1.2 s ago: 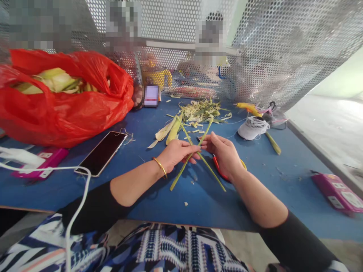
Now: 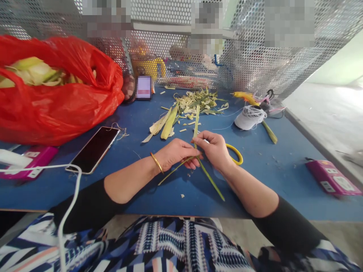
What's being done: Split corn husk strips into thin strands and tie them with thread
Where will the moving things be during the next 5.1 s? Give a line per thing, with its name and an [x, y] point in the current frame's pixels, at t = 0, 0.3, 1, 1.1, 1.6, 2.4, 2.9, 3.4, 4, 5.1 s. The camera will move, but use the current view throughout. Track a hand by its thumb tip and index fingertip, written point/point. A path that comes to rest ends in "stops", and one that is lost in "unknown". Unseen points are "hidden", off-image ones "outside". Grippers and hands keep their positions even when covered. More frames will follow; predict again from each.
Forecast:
thin green corn husk strips: [196, 153] [197, 153] [192, 144] [191, 145] [193, 148] [183, 141] [193, 139] [186, 137] [187, 141] [190, 139]
left hand: [203, 153]/[202, 160] [207, 146]/[202, 157] [200, 141]/[196, 149] [197, 142]/[197, 150] [195, 145]/[194, 154] [190, 133]/[192, 135] [194, 138]/[195, 140] [189, 132]/[187, 135] [192, 139]/[190, 138] [192, 137]/[184, 134]
right hand: [190, 139]/[195, 145] [196, 130]/[196, 139] [197, 127]/[202, 142] [208, 120]/[211, 137] [195, 138]/[194, 144] [191, 143]/[183, 143] [197, 134]/[195, 139] [191, 141]/[190, 141] [192, 140]/[188, 144] [197, 142]/[193, 143]

